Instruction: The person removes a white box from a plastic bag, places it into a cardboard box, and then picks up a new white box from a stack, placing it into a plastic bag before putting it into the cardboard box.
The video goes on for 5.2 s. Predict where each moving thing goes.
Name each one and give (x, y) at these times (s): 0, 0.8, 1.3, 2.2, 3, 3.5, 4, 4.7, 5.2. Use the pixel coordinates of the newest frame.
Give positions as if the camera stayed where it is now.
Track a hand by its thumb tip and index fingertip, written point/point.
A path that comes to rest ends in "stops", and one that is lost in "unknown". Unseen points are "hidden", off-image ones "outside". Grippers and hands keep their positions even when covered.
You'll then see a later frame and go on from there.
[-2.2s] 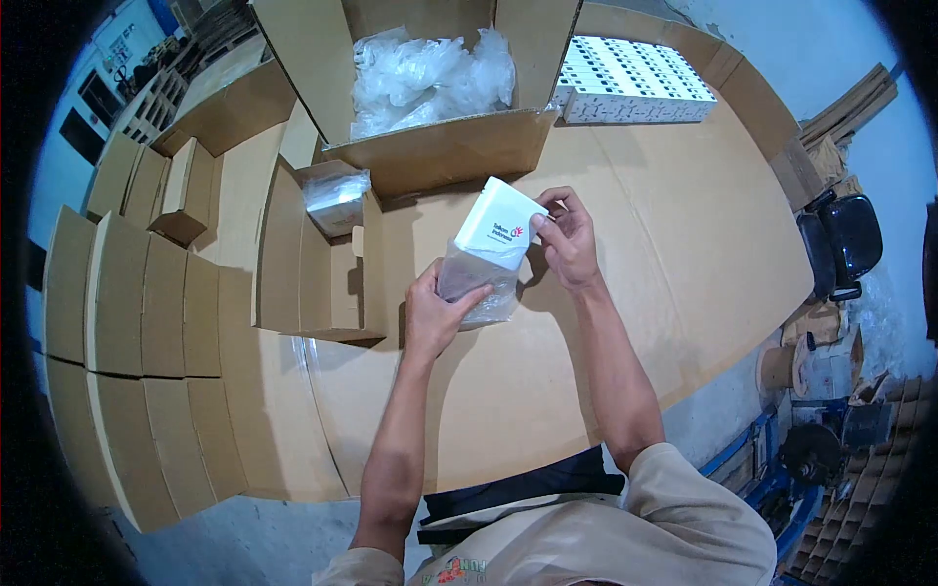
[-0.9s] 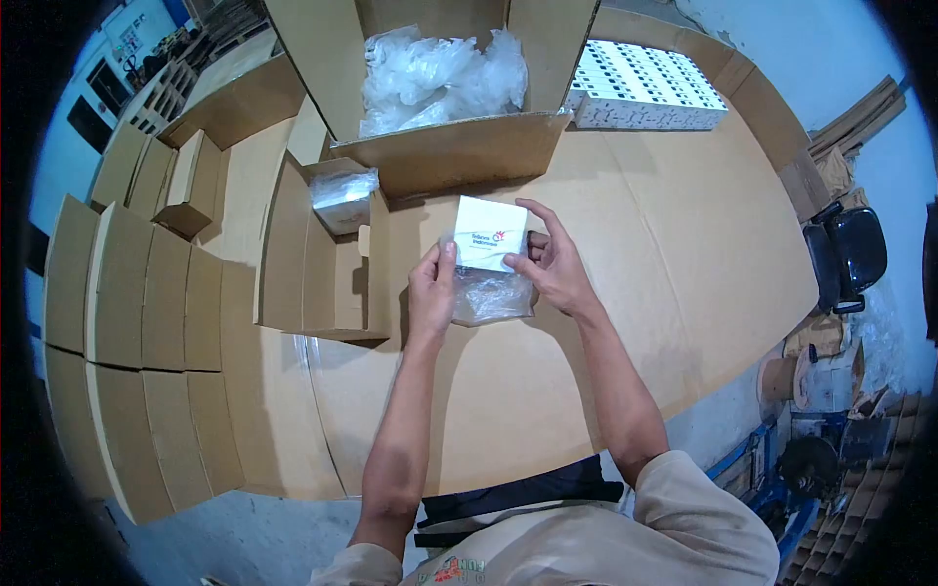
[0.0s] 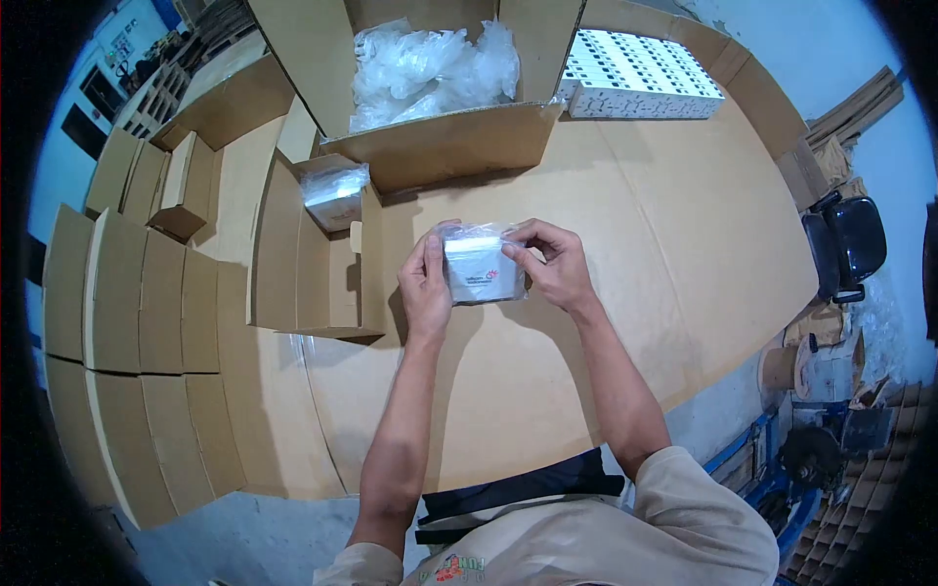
white box with logo: (481, 268) (476, 264) (482, 262) (486, 258) (487, 261) (490, 262) (483, 262) (479, 251) (355, 177)
clear plastic bag: (482, 264) (476, 259) (482, 257) (483, 254) (481, 258) (484, 257) (483, 259) (476, 248) (351, 175)
left hand: (431, 234)/(456, 229) (414, 238)/(442, 239) (474, 251)/(472, 241) (459, 231)/(450, 241) (463, 239)/(434, 224) (482, 265)/(485, 251) (477, 264)/(459, 233) (476, 305)/(416, 247) (474, 400)/(441, 352)
right hand: (506, 249)/(506, 243) (495, 250)/(502, 212) (504, 255)/(500, 237) (516, 252)/(512, 231) (506, 263)/(498, 238) (506, 260)/(502, 239) (505, 263)/(503, 229) (511, 253)/(502, 234) (400, 190)/(400, 165)

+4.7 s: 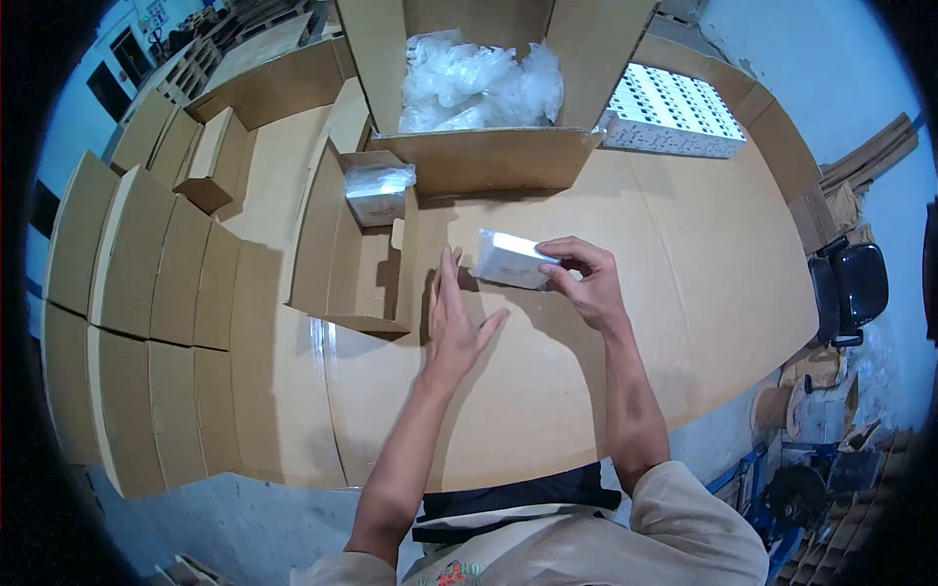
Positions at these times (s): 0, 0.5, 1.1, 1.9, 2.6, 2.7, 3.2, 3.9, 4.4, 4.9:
white box with logo: (516, 262) (409, 176) (358, 199) (371, 211) stops
clear plastic bag: (513, 259) (405, 173) (356, 197) (370, 206) stops
white box with logo: (629, 133) (629, 133) (629, 133) (629, 133) (629, 133) (629, 133) (629, 133) (638, 135) (640, 153) (595, 201)
left hand: (504, 313)/(455, 251) (492, 404)/(466, 355) (489, 404)/(464, 354) (487, 404)/(465, 356) (504, 337)/(485, 288) (508, 310)/(491, 261) (514, 239)/(502, 206) (509, 230)/(495, 200) (509, 232)/(497, 200) (505, 240)/(490, 210)
right hand: (544, 267)/(539, 248) (451, 194)/(456, 171) (394, 203)/(383, 187) (395, 208)/(394, 201) (536, 227)/(517, 204) (573, 225)/(556, 204) (630, 157)/(644, 121) (645, 151)/(646, 127) (654, 163)/(652, 143) (614, 203)/(608, 182)

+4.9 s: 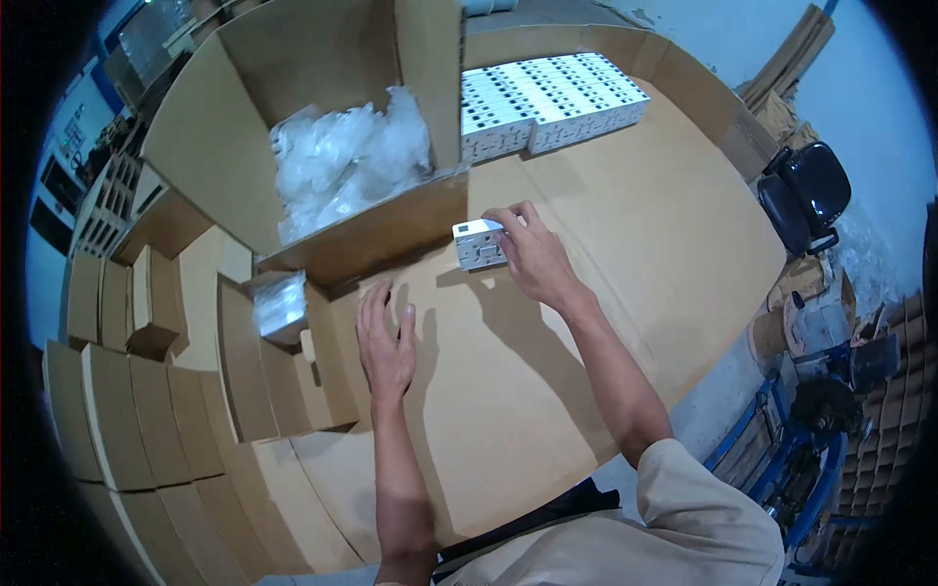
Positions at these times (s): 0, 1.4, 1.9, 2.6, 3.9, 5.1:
white box with logo: (482, 245) (406, 289) stops
clear plastic bag: hidden hidden hidden hidden (374, 128) (347, 178)
left hand: (409, 311)/(387, 287) (390, 316)/(377, 298) (389, 318)/(379, 299) (358, 201)/(350, 189) (374, 96)/(365, 108) (302, 153)/(295, 146)
right hand: (502, 239)/(489, 219) (441, 293)/(445, 279) (445, 295)/(446, 281) (464, 296)/(452, 267) (462, 299)/(449, 268) (475, 291)/(474, 275)

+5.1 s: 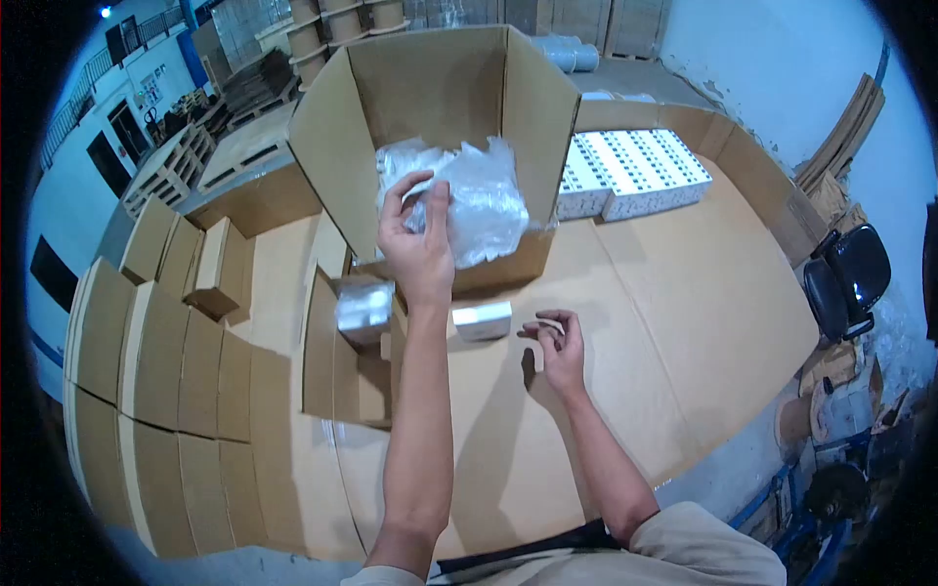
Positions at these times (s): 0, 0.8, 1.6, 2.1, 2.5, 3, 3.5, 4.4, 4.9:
clear plastic bag: (472, 212) (497, 355) (501, 365) (499, 375) (506, 376) (507, 340) (513, 336) (496, 365) (499, 368)
left hand: (440, 184)/(431, 175) (494, 365)/(491, 355) (463, 351)/(472, 352) (453, 342)/(467, 349) (469, 345)/(478, 349) (530, 383)/(524, 370) (489, 375)/(495, 371) (463, 348)/(468, 359) (457, 348)/(464, 363)
right hand: (542, 331)/(544, 317) (519, 349)/(518, 349) (533, 342)/(536, 358) (522, 345)/(527, 365) (528, 342)/(530, 348) (558, 332)/(549, 342) (541, 337)/(539, 338) (529, 342)/(525, 356) (541, 332)/(533, 348)

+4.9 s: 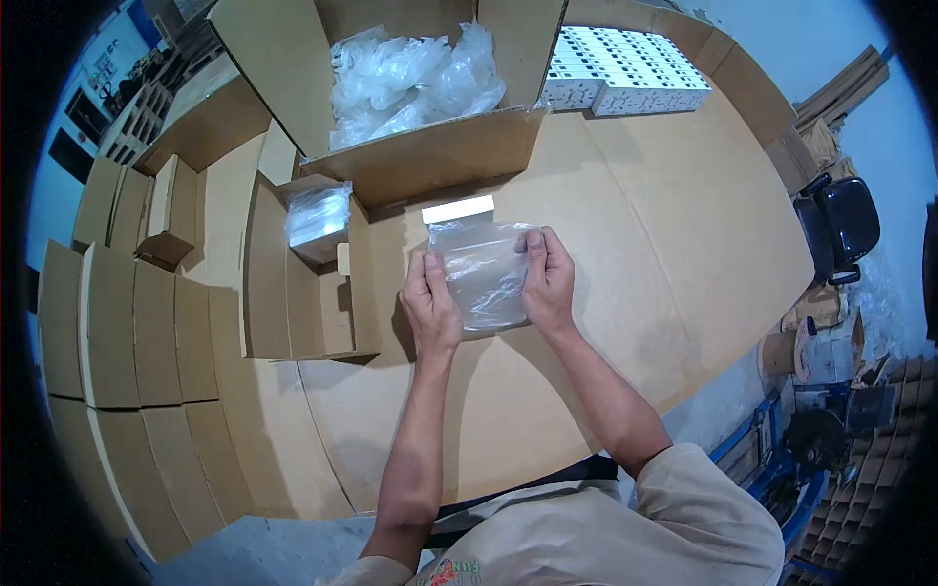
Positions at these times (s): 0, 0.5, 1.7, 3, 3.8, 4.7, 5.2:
white box with logo: (459, 217) (459, 217) (459, 217) (459, 217) (478, 193) (480, 219) (475, 230)
clear plastic bag: (482, 275) (480, 289) (467, 296) (466, 277) (467, 276) (472, 283) (469, 288)
left hand: (429, 253)/(439, 272) (482, 273)/(465, 260) (478, 294)/(465, 265) (474, 297)/(461, 286) (469, 294)/(463, 283) (474, 291)/(461, 273) (459, 266)/(454, 253)
right hand: (532, 230)/(522, 250) (527, 236)/(520, 242) (469, 281)/(471, 261) (487, 227)/(489, 230) (508, 205)/(514, 178) (518, 210)/(526, 195) (507, 216)/(511, 202)

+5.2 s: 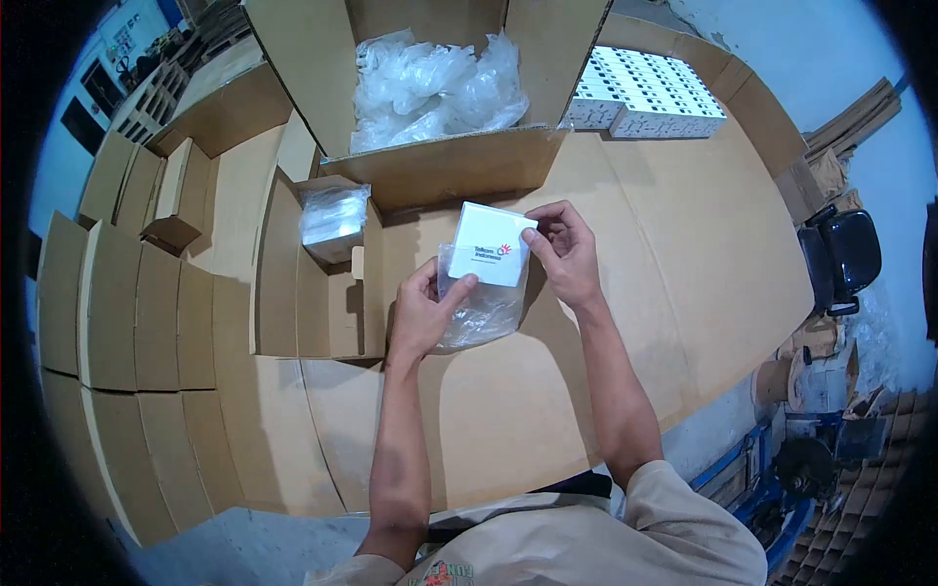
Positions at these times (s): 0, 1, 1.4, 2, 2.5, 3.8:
white box with logo: (491, 245) (485, 253) (482, 275) (487, 287) stops
clear plastic bag: (481, 300) (477, 300) (479, 283) (486, 283) stops
left hand: (472, 279)/(467, 265) (441, 254)/(461, 256) (438, 247)/(457, 242) (435, 252)/(465, 244) (433, 251)/(463, 243) (466, 263)/(454, 267)
right hand: (523, 233)/(528, 219) (505, 275)/(516, 224) (511, 266)/(511, 249) (511, 266)/(512, 262) (520, 252)/(523, 231) (516, 263)/(523, 262)

